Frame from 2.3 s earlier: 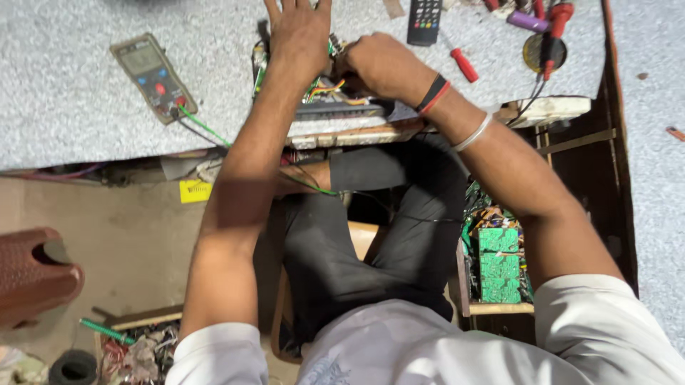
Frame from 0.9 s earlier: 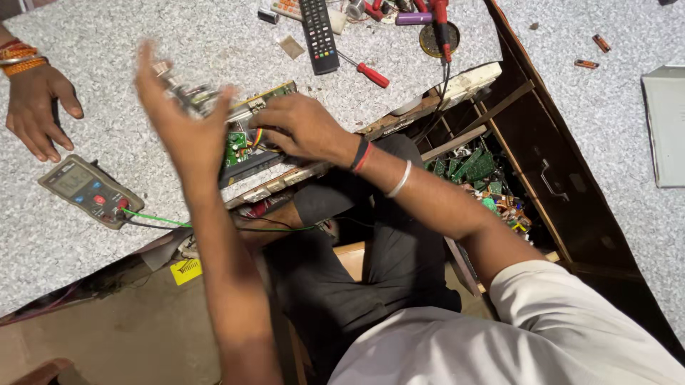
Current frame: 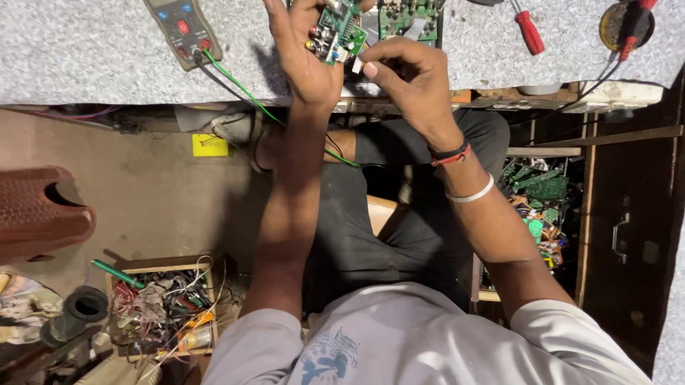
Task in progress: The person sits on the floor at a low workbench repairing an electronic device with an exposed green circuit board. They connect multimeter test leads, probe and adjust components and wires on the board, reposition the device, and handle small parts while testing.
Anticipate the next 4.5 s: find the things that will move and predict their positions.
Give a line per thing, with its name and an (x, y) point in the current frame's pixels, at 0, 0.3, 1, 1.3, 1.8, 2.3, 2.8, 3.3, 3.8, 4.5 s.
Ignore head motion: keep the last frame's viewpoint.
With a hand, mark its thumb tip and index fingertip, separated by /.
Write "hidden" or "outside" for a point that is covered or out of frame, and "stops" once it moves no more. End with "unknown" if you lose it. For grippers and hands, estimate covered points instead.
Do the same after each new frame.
teal-green circuit board with RCA jacks: (337, 30) (348, 34) (354, 33) (354, 35) (356, 35) (356, 38) (359, 35) (339, 8) (385, 3) (386, 4)
multicoloured wire harness with white connector: (359, 66) (357, 64) (360, 62) (360, 62) (362, 62) (361, 63) (376, 59) (391, 54) stops
grey ribbon cable: (415, 29) (415, 29) (415, 29) hidden hidden hidden hidden (408, 40) (400, 49) (408, 42)
left hand: (262, 2)/(338, 1) (276, 19)/outside (286, 29)/outside (286, 28)/outside (289, 31)/outside (283, 28)/outside (289, 21)/outside outside outside outside
right hand: (367, 67)/(369, 55) (366, 65)/(368, 54) (369, 61)/(373, 52) (370, 61)/(373, 53) (369, 62)/(373, 53) (369, 60)/(372, 51) (366, 57)/(386, 41) (421, 47)/(415, 16) (414, 38)/(412, 22) (430, 34)/(414, 17)

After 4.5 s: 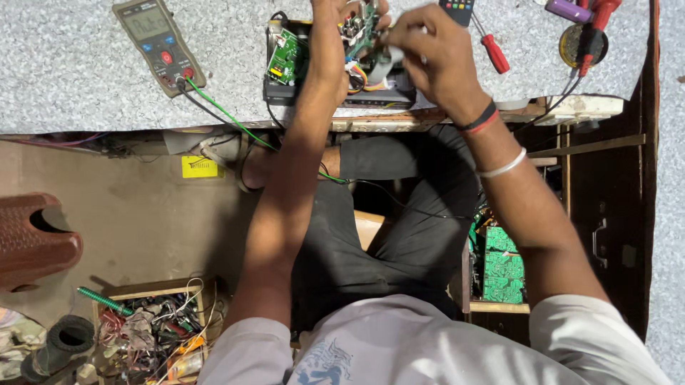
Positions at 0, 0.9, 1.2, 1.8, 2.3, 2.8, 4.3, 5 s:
teal-green circuit board with RCA jacks: (362, 30) (370, 41) (372, 40) (381, 40) (377, 47) (386, 55) stops
grey ribbon cable: (383, 64) (375, 83) (375, 84) (385, 84) (380, 76) (374, 68) stops
black power plug with cord: hidden hidden hidden hidden hidden hidden (535, 130) (549, 128)
left hand: outside/(373, 0) outside/(391, 10) outside/(398, 11) outside/(371, 26) (309, 13)/(317, 7) (324, 134)/(325, 123) (408, 204)/(409, 193) (389, 174)/(392, 168)
right hand: (403, 57)/(387, 42) (383, 72)/(379, 66) (385, 71)/(381, 68) (396, 67)/(387, 56) (401, 69)/(392, 54) (448, 120)/(446, 113) (541, 122)/(522, 137) (486, 141)/(487, 146)

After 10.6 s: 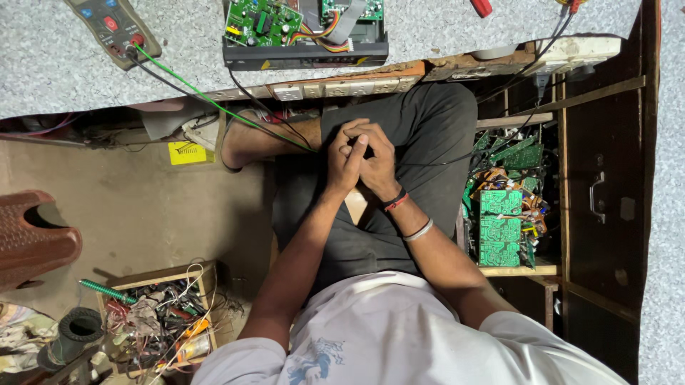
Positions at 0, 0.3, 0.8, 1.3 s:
right hand: (342, 148)/(351, 132) (342, 147)/(349, 132) (507, 106)/(511, 103) (545, 89)/(520, 99)

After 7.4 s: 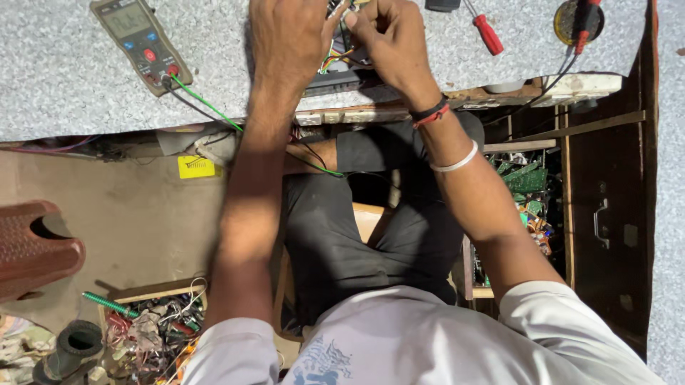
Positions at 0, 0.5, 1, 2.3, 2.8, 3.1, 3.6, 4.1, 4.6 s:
olive-green main circuit board: (334, 16) (336, 14) (370, 21) (372, 21) (366, 31) (361, 34) stops
multicoloured wire harness with white connector: (340, 51) (341, 45) (355, 53) stops
left hand: (338, 11)/outside outside (356, 7)/outside (372, 139)/(369, 132) (382, 153)/(376, 145) (381, 154)/(374, 151) (380, 151)/(373, 151) (378, 149)/(374, 144) (377, 146)/(374, 139)
right hand: (351, 16)/(362, 35) (348, 11)/(361, 28) (394, 13)/(425, 4) (374, 32)/(360, 26) (385, 55)/(380, 41) (382, 58)/(367, 43) (379, 61)/(355, 34) (370, 53)/(352, 30) (378, 58)/(347, 20)

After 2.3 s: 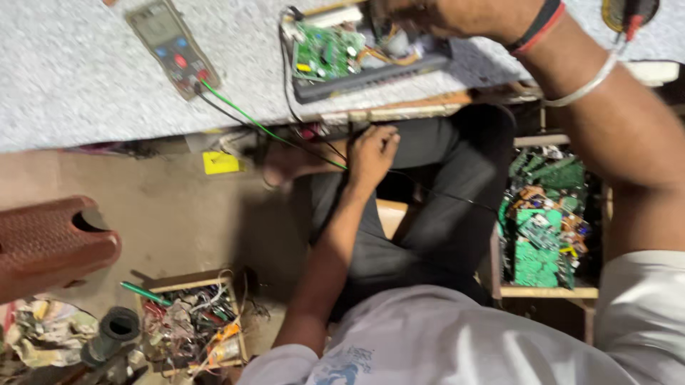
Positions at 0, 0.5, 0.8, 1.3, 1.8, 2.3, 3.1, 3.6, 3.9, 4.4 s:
olive-green main circuit board: (401, 16) (395, 27) (390, 31) (393, 40) (391, 36) (393, 36) stops
left hand: (398, 135)/(394, 128) (407, 150)/(402, 142) (407, 150)/(399, 147) (405, 148)/(398, 147) (404, 146)/(399, 140) (403, 143)/(399, 136) (403, 144)/(400, 136) (404, 147)/(396, 146) stops
right hand: (403, 28)/(389, 22) (415, 52)/(410, 38) (412, 56)/(396, 40) (408, 58)/(384, 30) (399, 50)/(381, 26) (408, 56)/(376, 18) (416, 62)/(388, 23) (419, 68)/(401, 55) (416, 66)/(403, 55) (414, 67)/(407, 58)

